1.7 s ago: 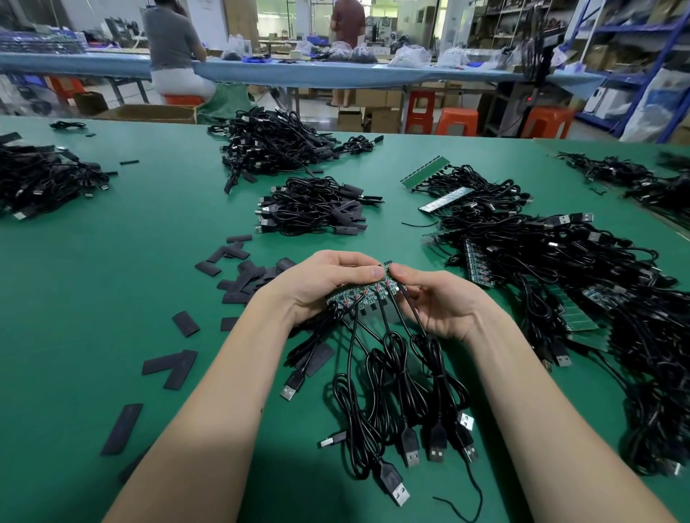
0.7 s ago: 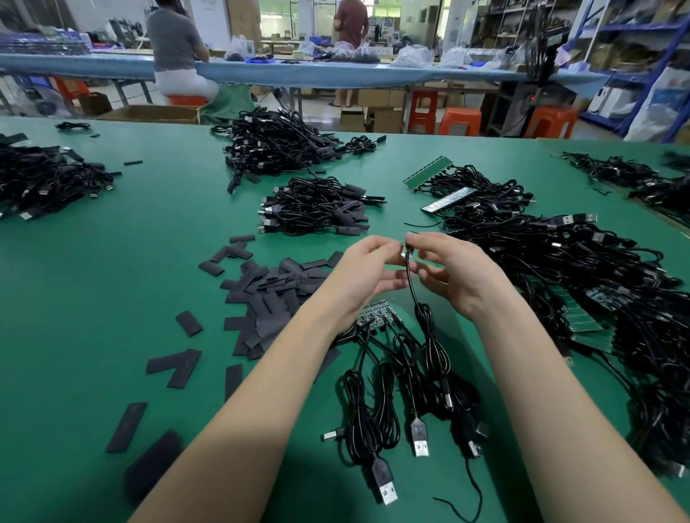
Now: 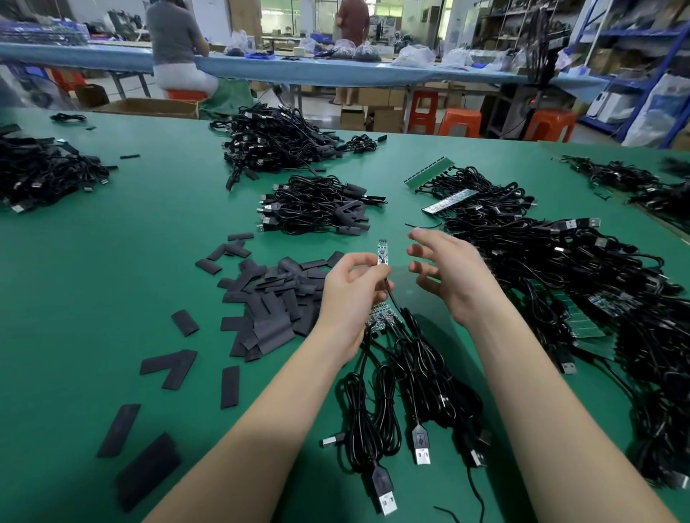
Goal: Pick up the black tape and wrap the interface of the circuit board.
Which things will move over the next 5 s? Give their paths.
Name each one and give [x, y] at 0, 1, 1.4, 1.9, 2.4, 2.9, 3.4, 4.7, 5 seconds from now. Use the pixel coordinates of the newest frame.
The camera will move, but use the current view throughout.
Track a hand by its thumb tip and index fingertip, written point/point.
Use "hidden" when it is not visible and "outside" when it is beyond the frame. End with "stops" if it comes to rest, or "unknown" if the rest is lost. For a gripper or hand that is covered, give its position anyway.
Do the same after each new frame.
flat black tape sleeve: hidden hidden [363, 211] [392, 252] [413, 229] [417, 227] [411, 236] [407, 254] [409, 252]
left hand: [389, 267]/[383, 262] [359, 271]/[368, 264] [379, 268]/[376, 260] [381, 263]/[376, 258] [384, 264]/[386, 259] [382, 264]/[389, 259] [386, 266]/[392, 263] [397, 273]/[378, 273] [392, 269]/[381, 269]
right hand: [413, 231]/[407, 235] [316, 254]/[304, 252] [355, 196]/[350, 195] [389, 249]/[383, 248] [408, 226]/[407, 225] [413, 226]/[411, 223] [409, 235]/[404, 228] [403, 254]/[394, 247] [404, 256]/[400, 245]

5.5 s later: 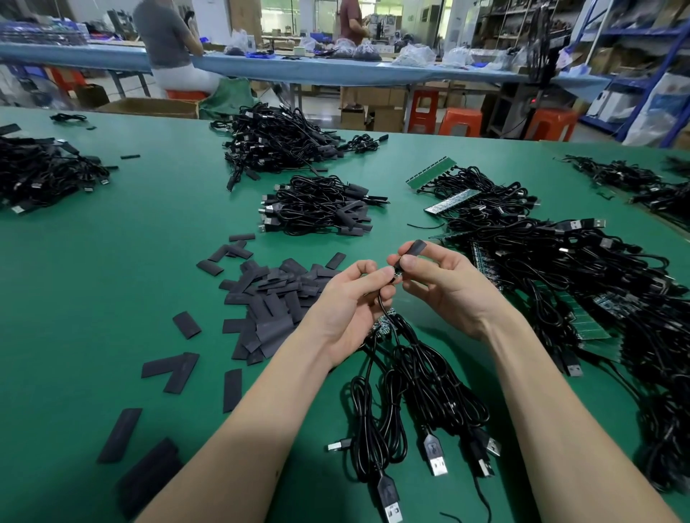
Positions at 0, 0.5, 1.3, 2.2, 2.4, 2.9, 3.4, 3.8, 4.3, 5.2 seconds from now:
coiled black USB cable with small circuit board: [418, 360] [427, 356] [427, 356] [425, 347] [426, 348] [425, 346] [422, 334] [391, 284] [328, 189] [321, 189]
flat black tape sleeve: [410, 254] [424, 248] [420, 253] [408, 244] [404, 246] [402, 247] [420, 231] [445, 209] [359, 189] [352, 189]
left hand: [395, 273]/[375, 274] [407, 275]/[397, 264] [408, 276]/[403, 268] [398, 267]/[391, 263] [396, 266]/[390, 262] [393, 266]/[387, 261] [419, 276]/[413, 275] [417, 237]/[409, 230] [334, 190]/[337, 183] [369, 248]/[368, 256]
right hand: [403, 261]/[399, 251] [417, 251]/[413, 245] [416, 256]/[403, 251] [411, 239]/[405, 223] [406, 239]/[403, 221] [407, 237]/[401, 223] [423, 222]/[425, 212] [453, 209]/[457, 202] [413, 248]/[409, 249] [387, 281]/[391, 286]

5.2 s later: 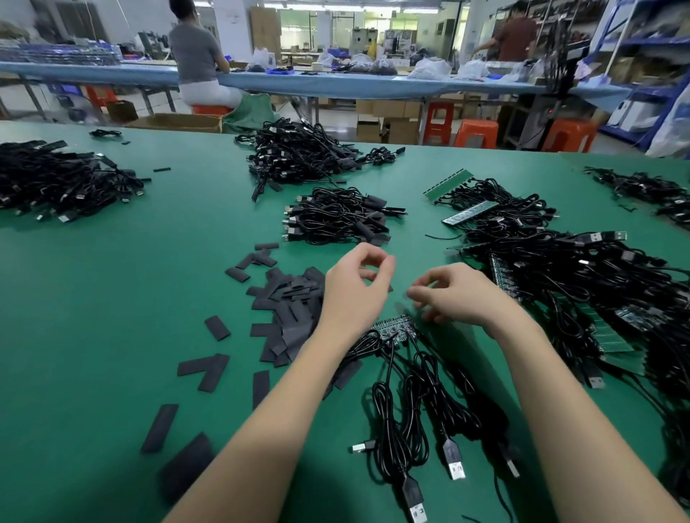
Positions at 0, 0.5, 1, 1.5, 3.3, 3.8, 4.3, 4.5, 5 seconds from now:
circuit board strip with attached black USB cables: [404, 394] [400, 394] [393, 377] [393, 378] [386, 400] stops
coiled black USB cable with small circuit board: [470, 388] [471, 390] [467, 382] [467, 383] hidden hidden [435, 358] [438, 358] [442, 356]
flat black tape sleeve: hidden hidden hidden hidden hidden hidden hidden [407, 204] [423, 255]
left hand: [390, 258]/[390, 266] [387, 269]/[390, 291] [402, 281]/[409, 276] [403, 284]/[408, 278] unknown
right hand: [406, 290]/[410, 295] [394, 309]/[400, 310] [399, 271]/[394, 274] [396, 274]/[391, 280] [331, 294]/[333, 284] [326, 295]/[327, 277] [351, 243]/[347, 241] [405, 209]/[415, 220] [418, 264]/[419, 256]

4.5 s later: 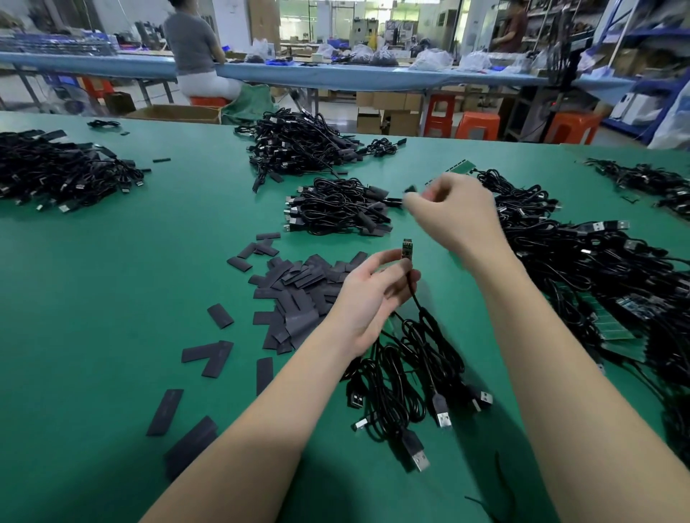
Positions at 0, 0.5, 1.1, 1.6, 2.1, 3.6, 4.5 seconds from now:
flat black tape sleeve: [410, 192] [425, 244] [438, 228] [436, 233] [444, 238] [449, 252] [439, 257]
left hand: [406, 265]/[406, 255] [401, 262]/[401, 259] [410, 265]/[409, 263] [412, 269]/[405, 268] [417, 271]/[405, 269] [433, 281]/[428, 268] [435, 277]/[423, 269]
right hand: [408, 197]/[418, 208] [421, 252]/[421, 245] [437, 236]/[432, 221] [433, 245]/[431, 227] [440, 249]/[438, 231] [449, 254]/[442, 248] [435, 263]/[427, 255]

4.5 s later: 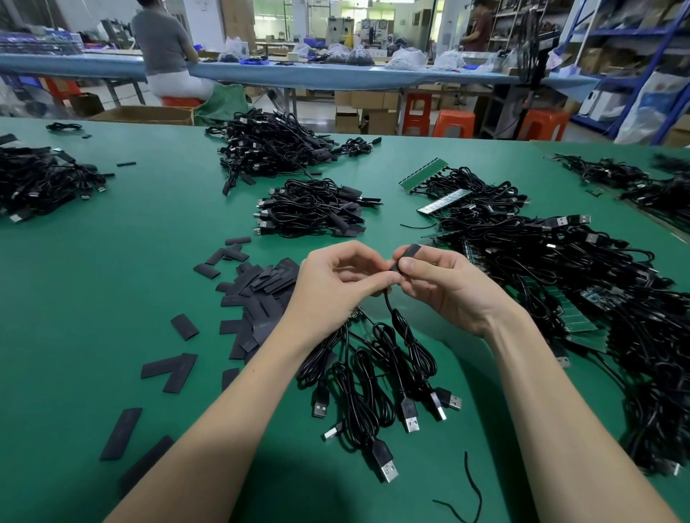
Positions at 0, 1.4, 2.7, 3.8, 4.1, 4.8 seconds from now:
flat black tape sleeve: [405, 258] [395, 246] [397, 250] [399, 250] [400, 250] [406, 243]
left hand: [401, 278]/[389, 270] [388, 270]/[381, 267] [393, 273]/[387, 267] [393, 276]/[384, 267] [390, 276]/[386, 266] [397, 287]/[391, 277]
right hand: [402, 264]/[394, 256] [398, 241]/[392, 216] [401, 245]/[390, 229] [403, 247]/[388, 228] [406, 245]/[398, 222] [409, 240]/[406, 220]

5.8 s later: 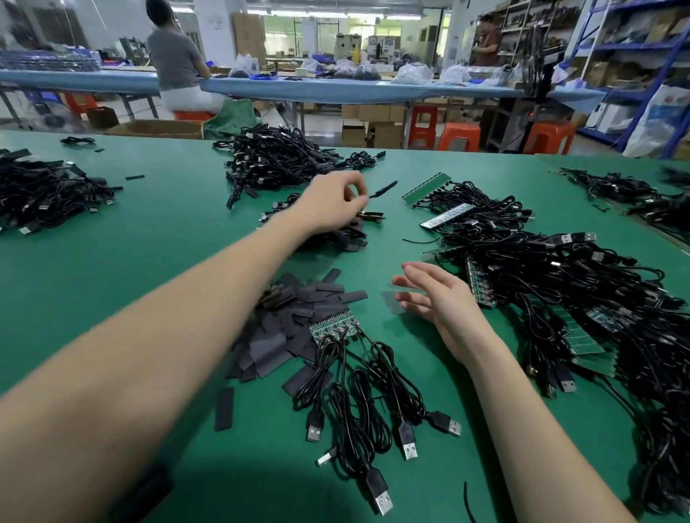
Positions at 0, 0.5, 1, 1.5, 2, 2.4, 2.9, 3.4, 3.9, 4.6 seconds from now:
circuit board strip with attached black USB cables: [356, 394] [356, 394] [356, 394] [354, 392] [353, 389] [355, 384] [350, 385] [349, 398] [346, 405] [346, 405]
coiled black USB cable with small circuit board: [399, 383] [399, 383] [399, 383] [402, 384] [397, 382] [400, 378] [398, 382] [401, 383] [381, 352] [369, 354]
left hand: [367, 197]/[366, 200] [322, 242]/[323, 233] [342, 248]/[332, 248] [341, 265]/[331, 277] [344, 293]/[335, 286] [347, 296]/[344, 288] [338, 303]/[337, 297] [339, 306]/[334, 294] [350, 278]/[345, 270] [340, 285]/[333, 274]
right hand: [405, 268]/[402, 267] [396, 274]/[391, 277] [391, 279]/[386, 284] [343, 322]/[360, 323] [342, 318]/[352, 309] [349, 285]/[342, 285] [345, 286]/[333, 289] [350, 274]/[352, 289] [367, 256]/[359, 261] [363, 319]/[361, 313]

